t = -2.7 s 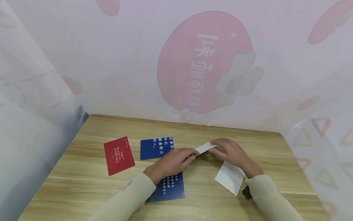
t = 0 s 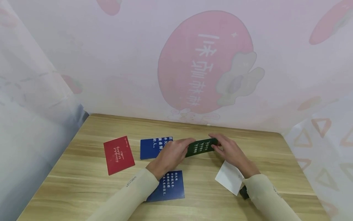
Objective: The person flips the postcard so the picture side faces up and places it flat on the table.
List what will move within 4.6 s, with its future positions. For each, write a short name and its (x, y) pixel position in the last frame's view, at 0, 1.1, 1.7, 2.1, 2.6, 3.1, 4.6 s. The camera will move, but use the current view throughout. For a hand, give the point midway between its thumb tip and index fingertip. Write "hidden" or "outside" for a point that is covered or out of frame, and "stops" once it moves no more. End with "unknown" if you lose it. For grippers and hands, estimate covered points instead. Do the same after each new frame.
left hand: (186, 143) (187, 149) (187, 150) (187, 151) (186, 151) (186, 152) (185, 156)
right hand: (203, 140) (204, 139) (203, 142) (203, 142) (203, 144) (202, 146) (204, 151)

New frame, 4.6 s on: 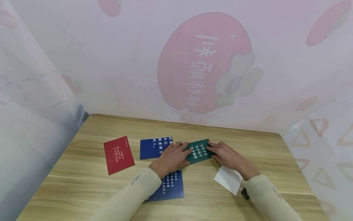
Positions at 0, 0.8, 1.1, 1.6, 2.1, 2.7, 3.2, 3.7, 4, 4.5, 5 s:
left hand: (185, 156) (184, 157) (184, 157) (189, 162) (193, 166) (198, 170) (202, 173) (205, 175) (207, 176) (209, 175) (211, 177)
right hand: (203, 151) (203, 152) (204, 152) (205, 154) (208, 156) (213, 158) (216, 160) (219, 161) (220, 161) (223, 163) (226, 163)

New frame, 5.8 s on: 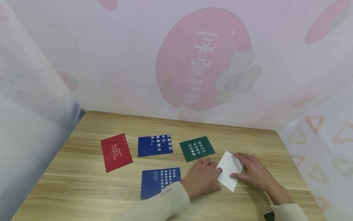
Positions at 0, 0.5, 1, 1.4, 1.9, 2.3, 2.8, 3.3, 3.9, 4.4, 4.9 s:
right hand: (225, 164) (221, 162) (220, 161) (220, 161) (223, 162) (222, 162) (223, 164) (224, 164) (225, 163) (226, 168) (228, 170)

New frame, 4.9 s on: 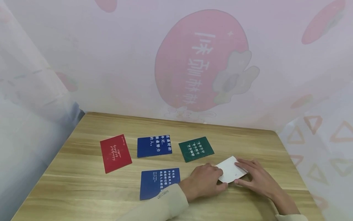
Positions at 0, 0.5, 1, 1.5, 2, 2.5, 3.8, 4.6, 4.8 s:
left hand: (216, 180) (216, 179) (216, 177) (216, 175) (218, 172) (217, 169) (214, 164) stops
right hand: (227, 171) (228, 171) (228, 172) (229, 171) (231, 168) (234, 164) (229, 161) stops

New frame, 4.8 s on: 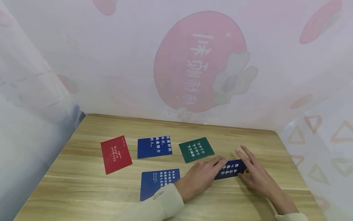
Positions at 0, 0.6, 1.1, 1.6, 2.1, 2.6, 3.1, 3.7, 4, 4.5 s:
blue postcard with white back: (229, 169) (228, 170) (227, 169) (227, 170) (226, 170) (226, 170) (226, 171) (226, 174) stops
left hand: (216, 166) (216, 166) (216, 167) (215, 167) (213, 166) (211, 169) (210, 170) (210, 174) (210, 175) (209, 177)
right hand: (230, 161) (230, 162) (229, 163) (228, 164) (227, 165) (226, 167) (226, 169) (225, 172) (225, 173) (224, 176)

